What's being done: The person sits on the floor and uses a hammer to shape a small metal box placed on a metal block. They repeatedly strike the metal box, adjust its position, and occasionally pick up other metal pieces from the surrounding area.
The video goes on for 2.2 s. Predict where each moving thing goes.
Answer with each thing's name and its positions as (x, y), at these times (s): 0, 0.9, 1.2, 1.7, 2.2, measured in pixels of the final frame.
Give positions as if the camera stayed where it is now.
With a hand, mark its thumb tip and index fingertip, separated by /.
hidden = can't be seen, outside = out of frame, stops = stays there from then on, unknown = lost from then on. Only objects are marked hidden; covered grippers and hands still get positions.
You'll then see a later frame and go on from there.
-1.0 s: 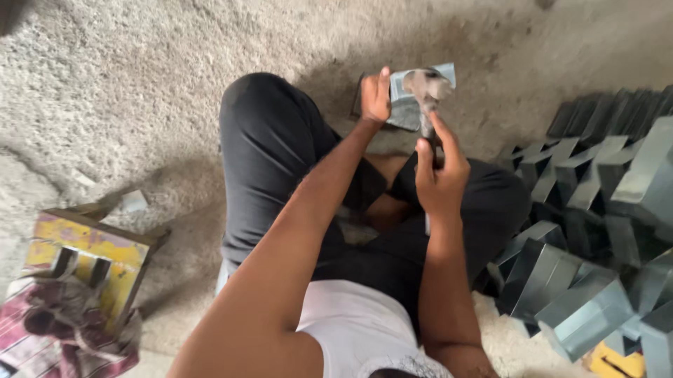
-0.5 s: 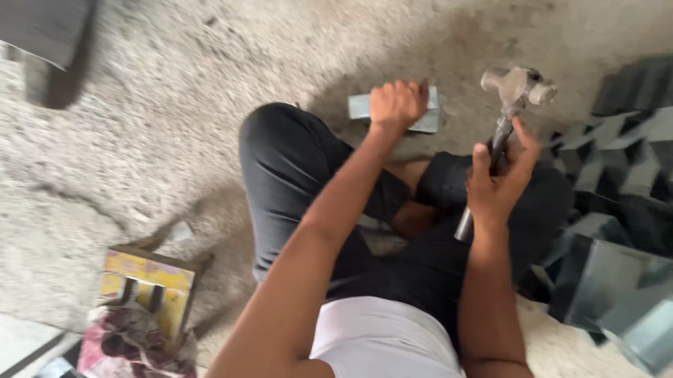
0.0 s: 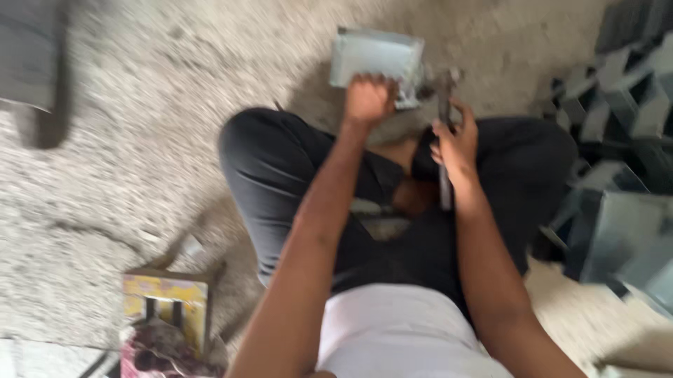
ball-peen hammer: (445, 131) (430, 136) (396, 151) (405, 142) (413, 132)
small sheet-metal box: (375, 64) (365, 87) outside stops
folded sheet-metal tray: (629, 242) (629, 242) (629, 242) (629, 242) (631, 175)
left hand: (396, 84)/(389, 81) (325, 80)/(313, 65) (309, 58)/(293, 23) (628, 303)/outside (619, 209)/(636, 181)
right hand: (435, 122)/(450, 98) (420, 129)/(437, 112) (383, 133)/(400, 115) (391, 132)/(411, 108) (404, 127)/(410, 111)

